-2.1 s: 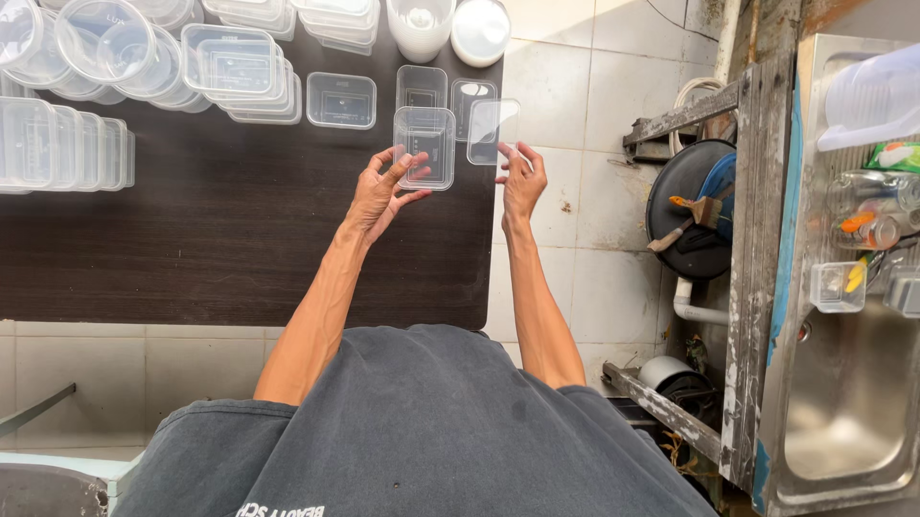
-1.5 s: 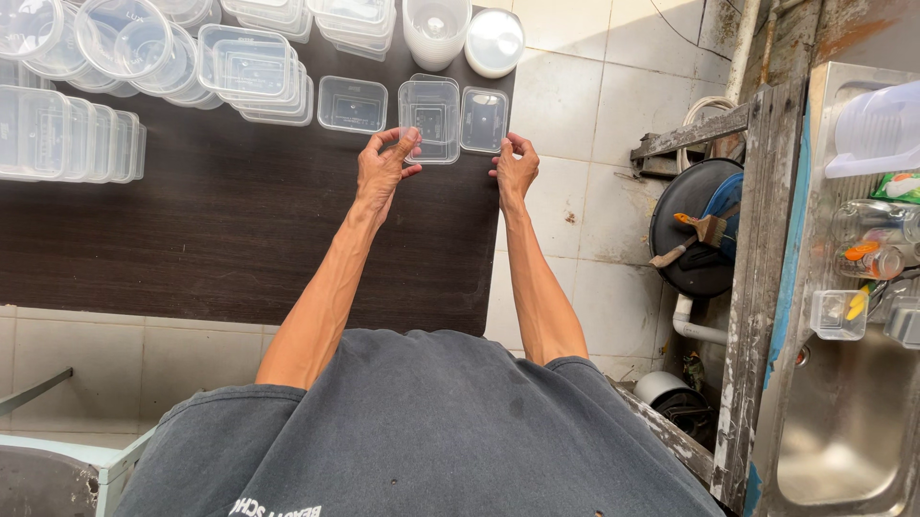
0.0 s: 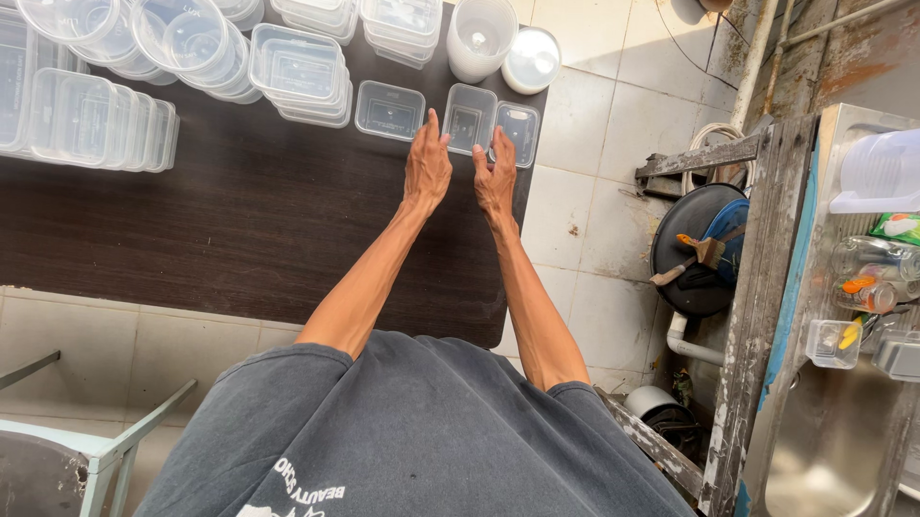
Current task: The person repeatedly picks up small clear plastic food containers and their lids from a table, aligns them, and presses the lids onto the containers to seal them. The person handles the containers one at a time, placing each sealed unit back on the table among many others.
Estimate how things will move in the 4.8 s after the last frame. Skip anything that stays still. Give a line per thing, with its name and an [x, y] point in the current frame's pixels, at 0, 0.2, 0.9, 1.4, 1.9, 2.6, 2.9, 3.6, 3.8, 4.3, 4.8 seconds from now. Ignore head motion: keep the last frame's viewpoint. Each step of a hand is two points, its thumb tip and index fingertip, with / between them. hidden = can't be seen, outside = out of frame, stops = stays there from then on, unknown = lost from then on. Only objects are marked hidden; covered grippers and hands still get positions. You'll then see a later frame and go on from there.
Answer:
small clear rectangular container: [390, 113] [390, 113] [396, 115] [392, 134] [384, 176] [368, 206] [367, 204] [366, 242] [351, 236] [353, 239] [344, 241]
clear rectangular lid: [390, 109] [390, 109] [396, 113] [393, 131] [385, 171] [376, 193] [375, 192] [375, 234] [361, 224] [366, 218] [363, 217]
left hand: [445, 138]/[429, 111] [405, 154]/[413, 110] [400, 163]/[407, 120] [387, 169]/[406, 136] [375, 211]/[374, 156] [361, 191]/[365, 176] [368, 220]/[331, 166] [337, 235]/[371, 189] [342, 237]/[357, 186] [360, 246]/[336, 190] [341, 253]/[353, 196]
right hand: [476, 148]/[496, 128] [462, 154]/[482, 125] [407, 173]/[415, 124] [419, 191]/[412, 146] [417, 211]/[409, 179] [400, 249]/[408, 198] [399, 236]/[423, 192] [384, 216]/[388, 179] [376, 213]/[384, 180] [411, 219]/[402, 210] [408, 234]/[408, 222]

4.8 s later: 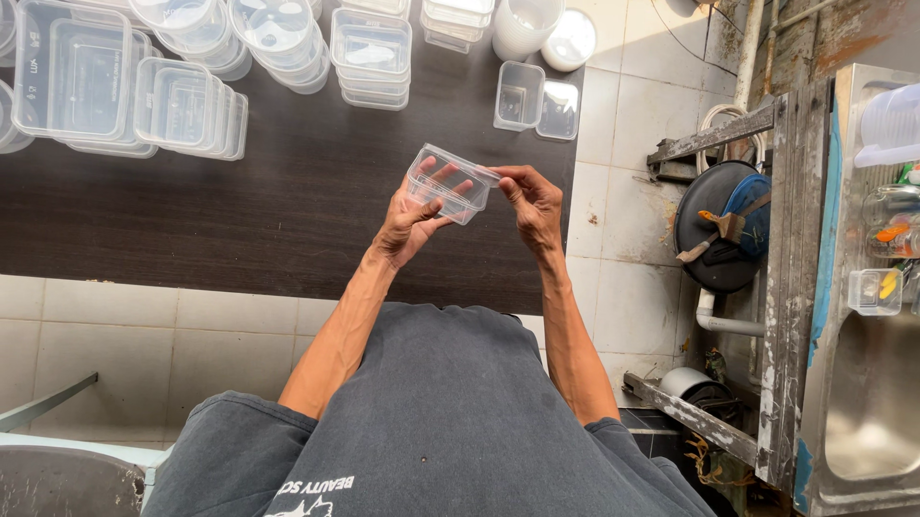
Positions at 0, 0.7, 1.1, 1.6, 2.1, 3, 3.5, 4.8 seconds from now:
small clear rectangular container: [447, 188] [487, 188] [521, 177] [524, 160] [530, 133] [536, 100] [537, 99] [542, 113]
clear rectangular lid: [460, 167] [541, 183] [582, 178] [577, 106] [582, 117] stops
left hand: [440, 203]/[437, 156] [461, 177]/[471, 150] [535, 180]/[516, 143] [543, 159]/[522, 140] [544, 128]/[528, 116] [528, 107]/[514, 84] [536, 97]/[517, 77] [482, 36]/outside
right hand: [500, 183]/[495, 175] [571, 209]/[569, 194] [614, 201]/[613, 191] [608, 123]/[605, 122] [610, 127]/[609, 126] [558, 120]/[577, 94] [561, 118]/[573, 97] [511, 47]/outside

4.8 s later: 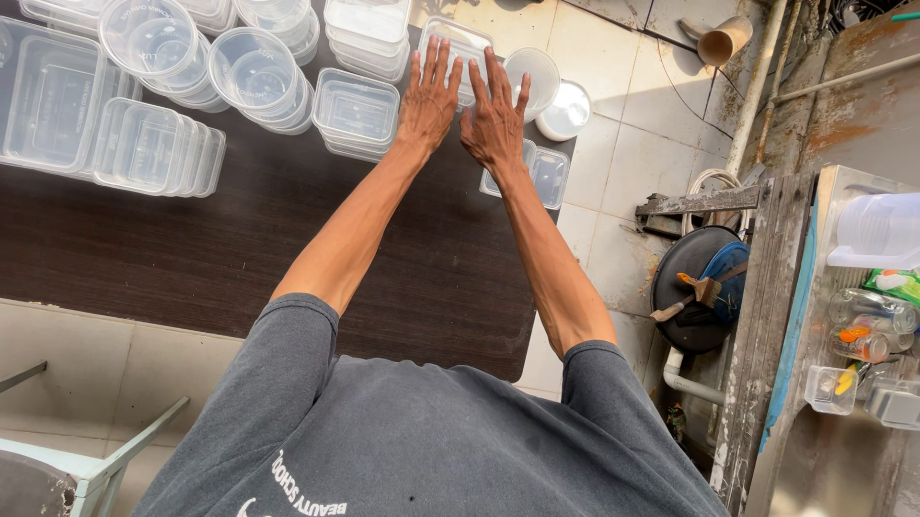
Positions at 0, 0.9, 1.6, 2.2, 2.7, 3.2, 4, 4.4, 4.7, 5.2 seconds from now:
small clear rectangular container: [453, 60] [462, 54] [479, 56] [442, 166] [419, 272] [430, 292] [420, 301] [397, 299] [412, 295] [456, 297]
clear rectangular lid: [454, 50] [463, 45] [481, 48] [449, 153] [429, 263] [434, 279] [423, 295] [408, 291] [421, 287] [465, 285]
left hand: [445, 94]/[458, 53] [452, 88]/[464, 49] [392, 39]/[429, 14] [391, 160]/[405, 115] [423, 283]/[407, 220] [443, 307]/[413, 239] [379, 298]/[425, 266] [397, 307]/[396, 251] [409, 301]/[408, 250] [439, 306]/[455, 244]
right hand: [469, 114]/[475, 60] [466, 96]/[478, 58] [493, 95]/[494, 70] [455, 194]/[461, 174] [440, 308]/[439, 285] [460, 306]/[450, 293] [467, 313]/[431, 309] [420, 337]/[418, 319] [438, 323]/[429, 311] [489, 316]/[483, 306]

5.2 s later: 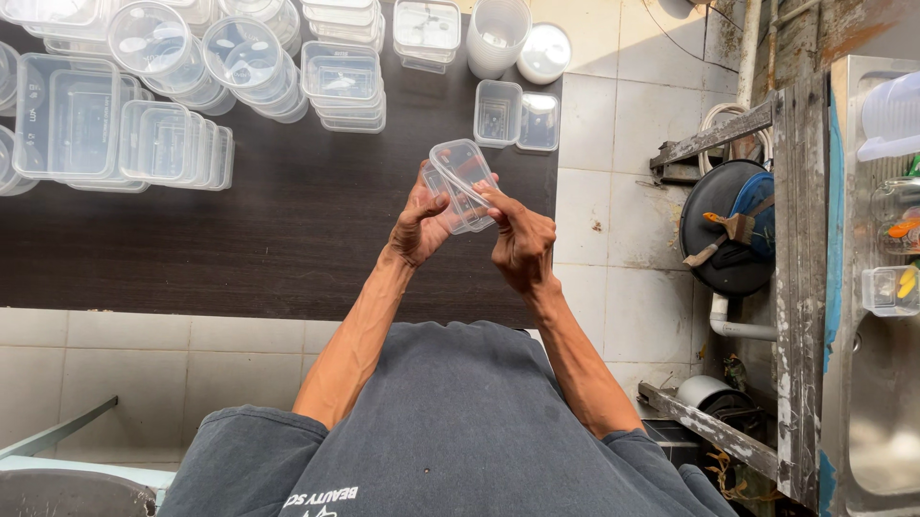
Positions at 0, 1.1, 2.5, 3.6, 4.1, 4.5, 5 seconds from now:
small clear rectangular container: [459, 190] [457, 195] [457, 171] [463, 174] [463, 184] stops
left hand: [443, 199]/[451, 149] [422, 193]/[444, 147] [457, 187]/[430, 128] [476, 199]/[447, 131] [419, 164]/[457, 136] [450, 201]/[454, 151] [447, 208]/[447, 143]
right hand: [495, 202]/[486, 192] [468, 212]/[455, 194] [479, 202]/[479, 180] [486, 195]/[487, 178] [498, 193]/[492, 176] [477, 205]/[469, 187] [473, 197]/[464, 191]

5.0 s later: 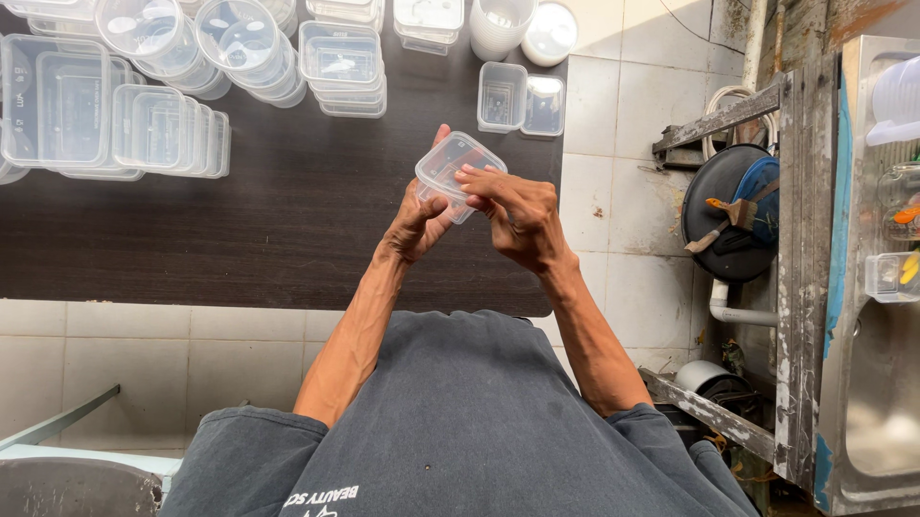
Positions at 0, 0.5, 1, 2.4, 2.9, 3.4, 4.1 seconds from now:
small clear rectangular container: [456, 181] [446, 165] [443, 171] [456, 158] [453, 164] [441, 166] [460, 191]
clear rectangular lid: [461, 168] [447, 153] [449, 159] [462, 143] [465, 152] [454, 151] [515, 182]
left hand: [444, 203]/[445, 134] [417, 170]/[414, 129] [441, 187]/[422, 129] [460, 183]/[435, 114] [483, 186]/[436, 140] [478, 192]/[433, 146] [441, 199]/[450, 140]
right hand: [471, 192]/[462, 185] [490, 180]/[474, 169] [469, 184]/[461, 178] [488, 156]/[486, 152] [442, 162]/[440, 143] [453, 169]/[447, 147] [530, 139]/[518, 133]

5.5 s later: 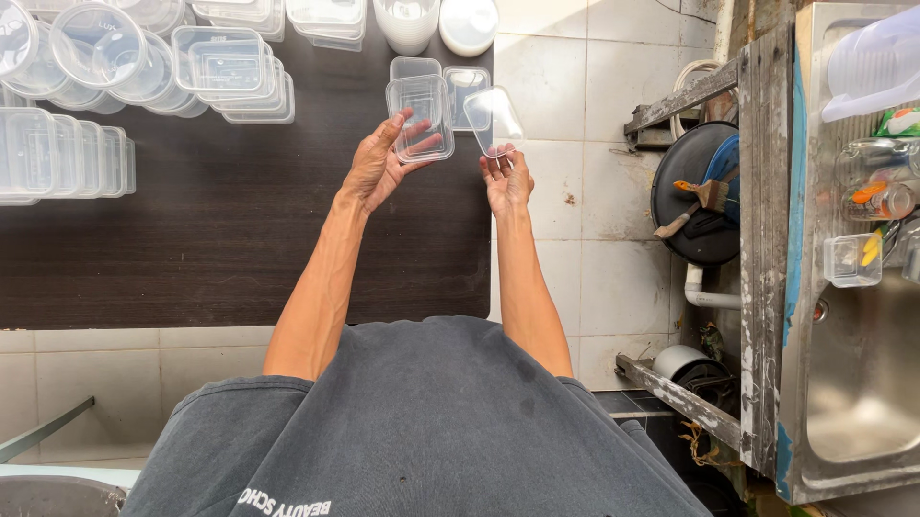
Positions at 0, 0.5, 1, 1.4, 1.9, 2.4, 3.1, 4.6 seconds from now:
small clear rectangular container: [420, 118] [415, 109] [414, 98] [421, 86] [426, 94] [414, 99] stops
clear rectangular lid: [493, 122] [475, 105] stops
small clear container with lid: [325, 11] [325, 11] [325, 11] [325, 11] [325, 11] [325, 11] [346, 16] [341, 156]
left hand: [395, 119]/[410, 110] [392, 110]/[402, 106] [389, 101]/[383, 85] [399, 86]/[391, 70] [405, 105]/[395, 93] [354, 78]/[331, 49] [325, 64]/[304, 6] [264, 158]/[297, 130]
right hand: [509, 151]/[507, 146] [483, 134]/[482, 134] [476, 133]/[489, 131] [464, 101]/[459, 84] [427, 112]/[450, 88] [406, 96]/[410, 55] [365, 75]/[352, 23] [331, 227]/[322, 185]

